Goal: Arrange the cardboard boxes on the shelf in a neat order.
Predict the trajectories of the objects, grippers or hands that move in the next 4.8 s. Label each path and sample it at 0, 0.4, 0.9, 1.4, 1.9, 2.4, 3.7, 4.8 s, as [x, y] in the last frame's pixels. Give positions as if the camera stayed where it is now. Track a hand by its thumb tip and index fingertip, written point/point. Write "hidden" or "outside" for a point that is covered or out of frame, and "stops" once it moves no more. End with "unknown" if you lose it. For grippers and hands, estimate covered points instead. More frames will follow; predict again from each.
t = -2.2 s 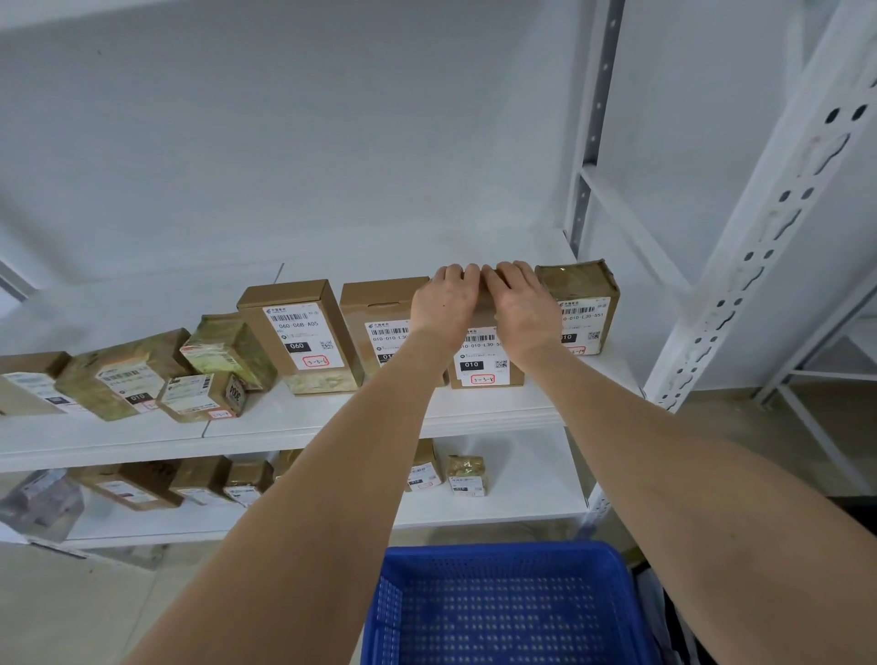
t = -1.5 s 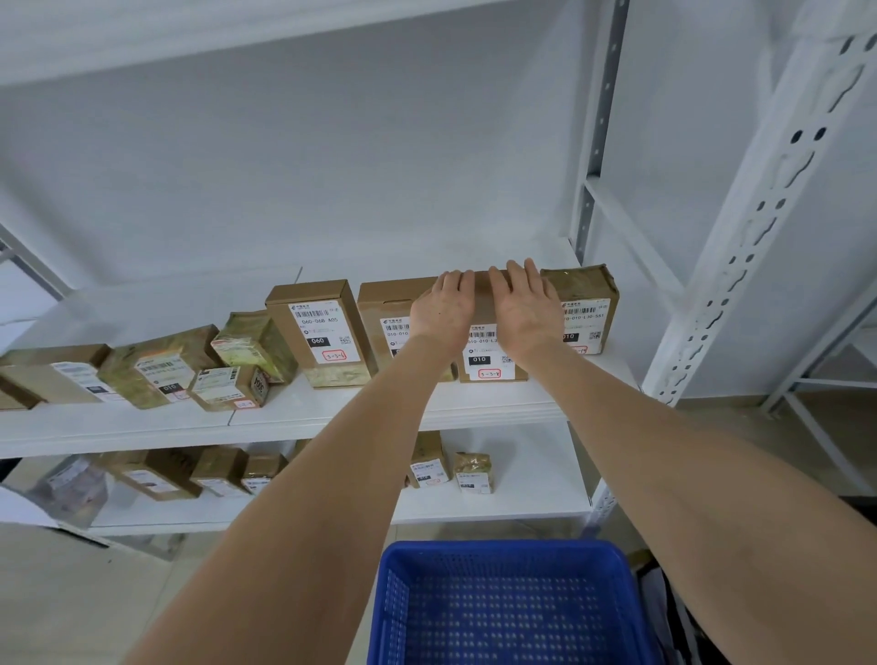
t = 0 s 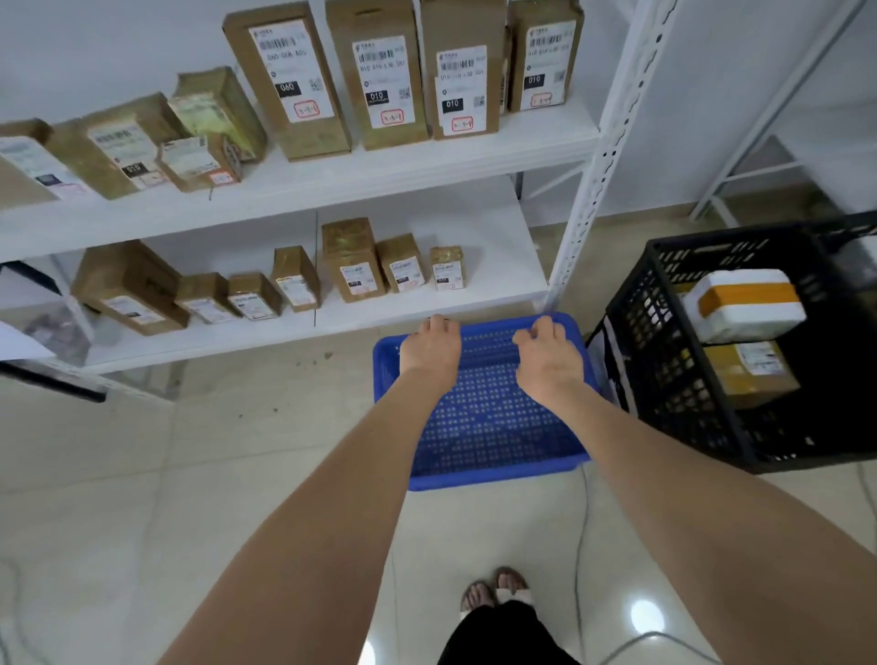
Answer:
left hand: [437, 359]/[446, 322] [335, 365]/[336, 318] outside outside unknown
right hand: [526, 361]/[522, 334] [418, 358]/[407, 330] [54, 156]/[12, 104] unknown

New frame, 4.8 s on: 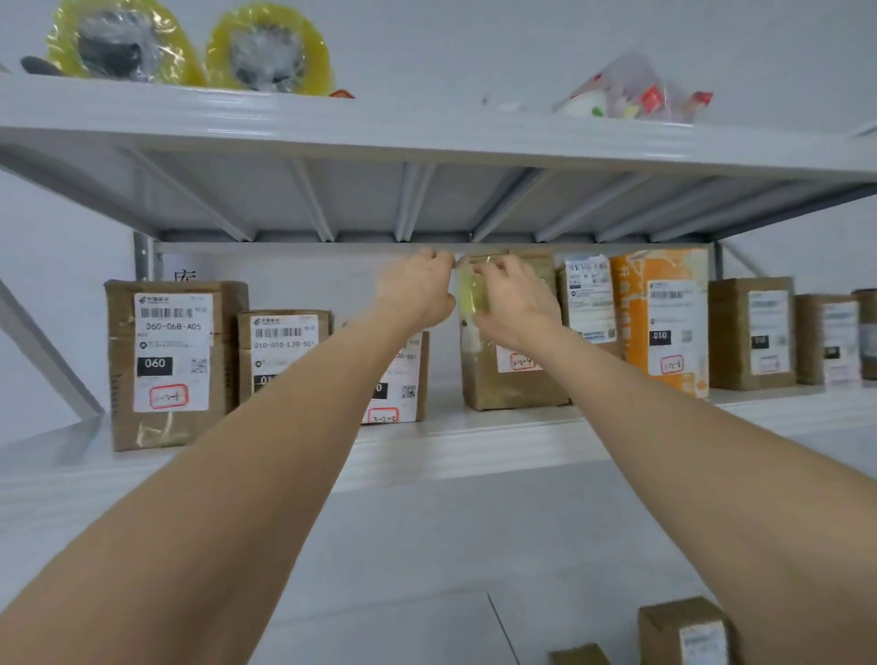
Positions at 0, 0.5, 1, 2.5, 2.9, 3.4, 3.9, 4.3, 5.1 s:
large yellow-taped box labeled 3-2-4: [513, 333] [515, 333] [509, 332] [470, 332] stops
narrow brown box labeled 3-2-5: [589, 304] [589, 304] [592, 332] [547, 334] [548, 334] [561, 332] [563, 308] stops
orange and white box: [665, 322] [665, 322] [665, 322] [665, 322] [665, 322] [665, 322] [665, 328] [638, 331] [598, 331]
left hand: [442, 287]/[443, 254] [540, 272]/[524, 225] [554, 263]/[532, 246] [513, 263]/[495, 247] [509, 262]/[496, 244] [581, 243]/[575, 208] [698, 280]/[692, 213] [668, 286]/[654, 244] [633, 280]/[611, 252]
right hand: [478, 308]/[478, 261] [555, 281]/[577, 223] [554, 281]/[557, 259] [514, 276]/[518, 257] [519, 291]/[526, 249] [590, 273]/[601, 220] [699, 299]/[720, 251] [662, 328]/[659, 319] [641, 296]/[646, 250]

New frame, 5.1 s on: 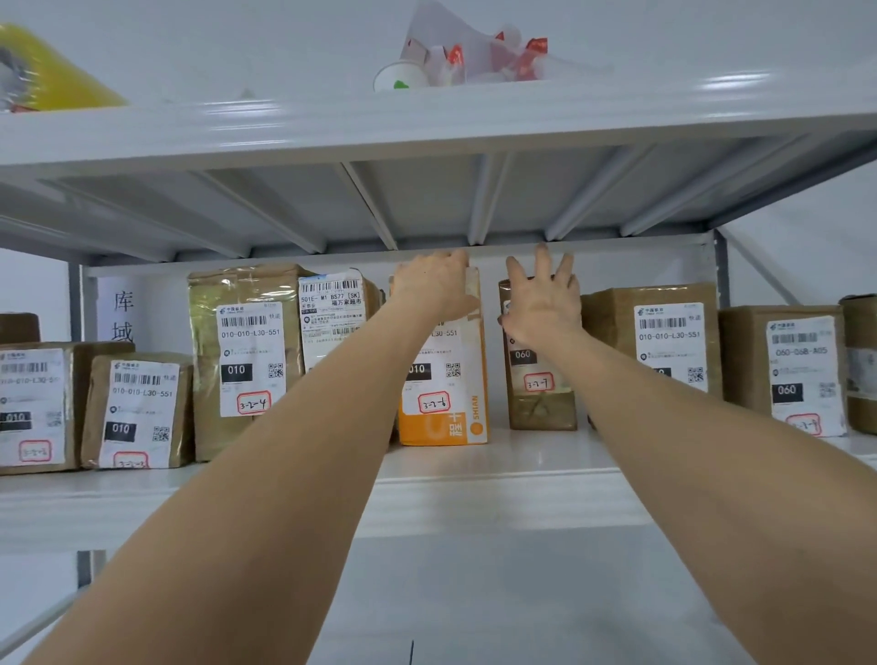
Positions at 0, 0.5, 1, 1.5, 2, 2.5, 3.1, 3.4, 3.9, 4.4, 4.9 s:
narrow taped box labeled 3-2-7: [540, 357] [533, 355] [541, 357] [535, 358] [516, 358] [517, 359] [517, 359] [518, 360] [517, 364] [523, 348] [523, 348]
brown box labeled 3-2-8: [658, 343] [658, 343] [658, 343] [658, 343] [658, 343] [658, 343] [658, 343] [648, 364] [608, 365] stops
left hand: [476, 294]/[459, 259] [486, 296]/[461, 259] [486, 293]/[459, 257] [486, 297]/[456, 258] [459, 285]/[449, 258] [504, 273]/[503, 230] [573, 288]/[573, 242] [548, 281]/[541, 247] [546, 293]/[537, 262] [634, 298]/[633, 254] [654, 308]/[649, 268]
right hand: [507, 313]/[515, 254] [495, 308]/[512, 269] [492, 294]/[511, 272] [482, 291]/[510, 268] [496, 281]/[500, 263] [542, 300]/[544, 244] [651, 341]/[666, 243] [631, 340]/[625, 278] [591, 347]/[585, 283] [681, 323]/[677, 257] [762, 353]/[736, 295]

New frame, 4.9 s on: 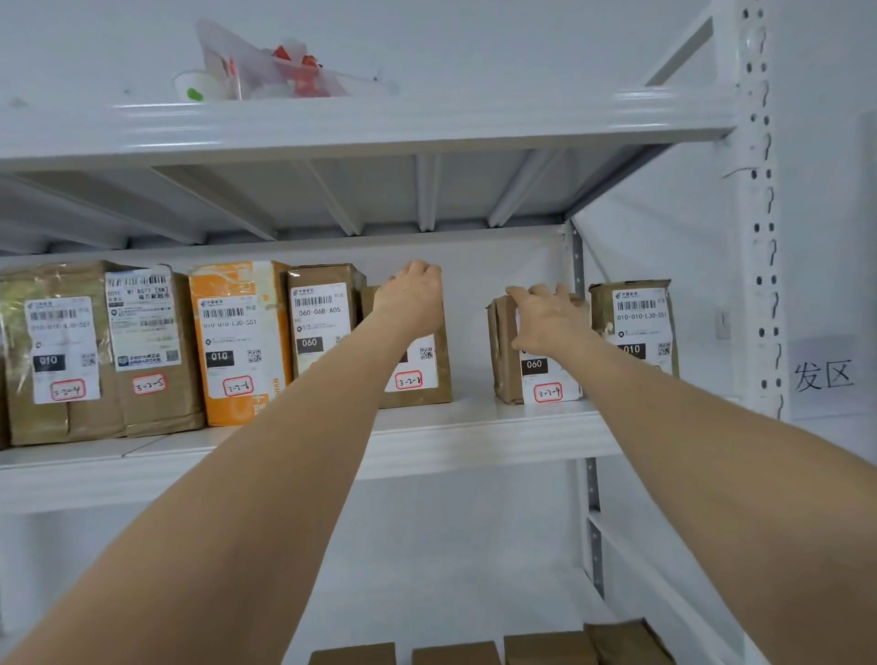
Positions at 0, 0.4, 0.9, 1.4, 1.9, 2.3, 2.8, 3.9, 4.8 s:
small brown box labeled 3-2-9: [540, 350] [499, 352] [489, 351] [480, 346] stops
taped brown box labeled 3-2-10: [636, 329] [636, 329] [636, 329] [636, 329] [624, 340] [574, 341] [553, 342] [573, 344] hidden
left hand: [426, 297]/[431, 262] [412, 313]/[411, 275] [416, 313]/[422, 278] [556, 315]/[558, 274] [609, 311]/[608, 263] [552, 317]/[555, 282] [522, 316]/[529, 286] [422, 381]/[422, 339] outside
right hand: [523, 333]/[512, 284] [484, 328]/[476, 293] [476, 336]/[474, 281] [579, 321]/[586, 260] [620, 371]/[667, 281] [589, 356]/[598, 302] [558, 370]/[572, 308] [479, 384]/[484, 327] outside

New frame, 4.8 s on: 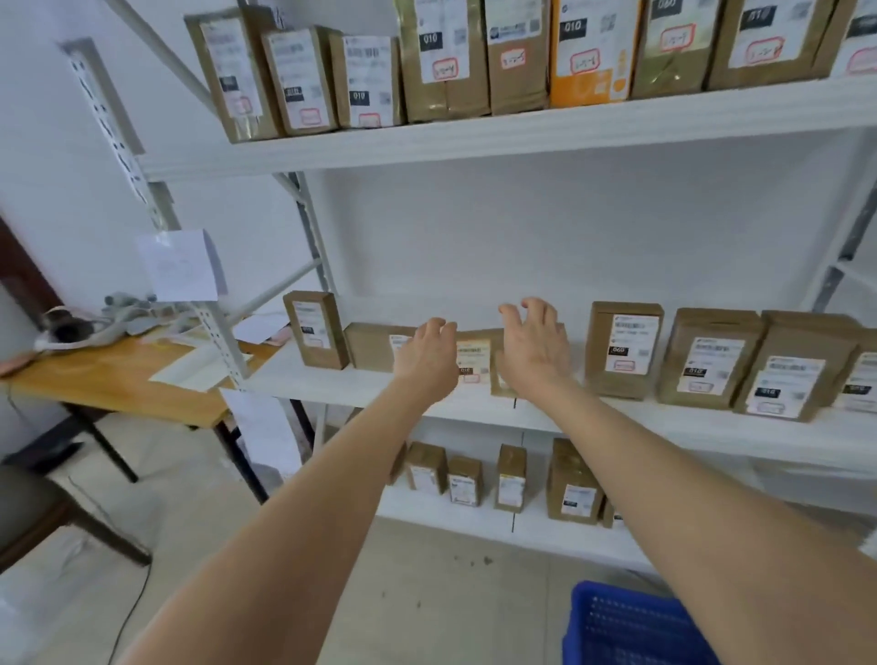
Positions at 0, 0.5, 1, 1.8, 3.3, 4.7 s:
yellow-taped box with orange-edged label: [474, 355] [474, 355] [474, 355] [474, 355] [452, 349] [439, 342]
left hand: [444, 356]/[450, 318] [366, 358]/[374, 331] [319, 309]/[331, 280] [312, 309]/[326, 288] [382, 329]/[400, 317] [466, 337]/[480, 325]
right hand: [511, 346]/[506, 301] [410, 353]/[408, 319] [379, 341]/[376, 306] [366, 345]/[362, 314] [414, 348]/[426, 316] [529, 356]/[522, 328]

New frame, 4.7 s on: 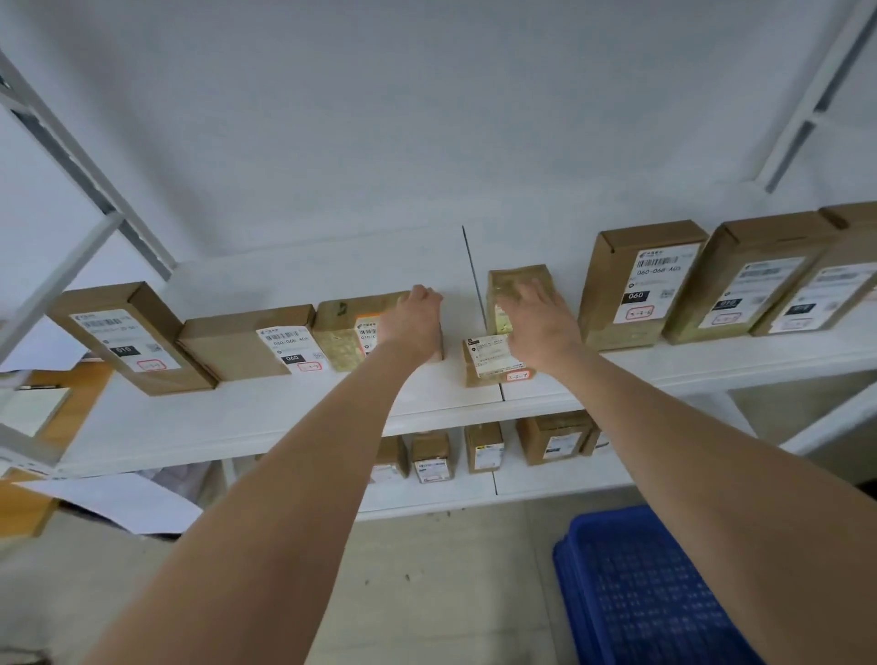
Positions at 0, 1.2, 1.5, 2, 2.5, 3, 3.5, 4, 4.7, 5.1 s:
tiny brown box with white label: [496, 359] [504, 359] [500, 358] [487, 338] [487, 324] [480, 327] [474, 323] [440, 323] stops
small box wrapped in yellow-green tape: [521, 302] [514, 306] [513, 310] [539, 296] [541, 299] [537, 302] [529, 294] [537, 290] stops
upright brown box with 060 label: [640, 285] [640, 285] [640, 285] [640, 285] [640, 285] [640, 285] [640, 285] [641, 285] [633, 291] [602, 281]
upright brown box with 010 label: [747, 278] [747, 278] [747, 278] [747, 278] [747, 278] [747, 278] [747, 278] [747, 278] [739, 282] [694, 268]
left hand: [419, 323]/[434, 295] [492, 372]/[485, 330] [481, 357]/[479, 334] [469, 333]/[468, 301] [472, 335]/[473, 293] [468, 335]/[473, 302] [461, 330]/[466, 297] [530, 268]/[528, 241] [668, 271]/[672, 194] [624, 253]/[633, 212]
right hand: [520, 331]/[498, 288] [555, 325]/[523, 262] [535, 315]/[499, 263] [558, 310]/[528, 260] [545, 298]/[530, 268] [544, 306]/[526, 273] [534, 313]/[515, 272] [595, 278]/[565, 237] [774, 251]/[759, 181] [713, 239]/[689, 201]

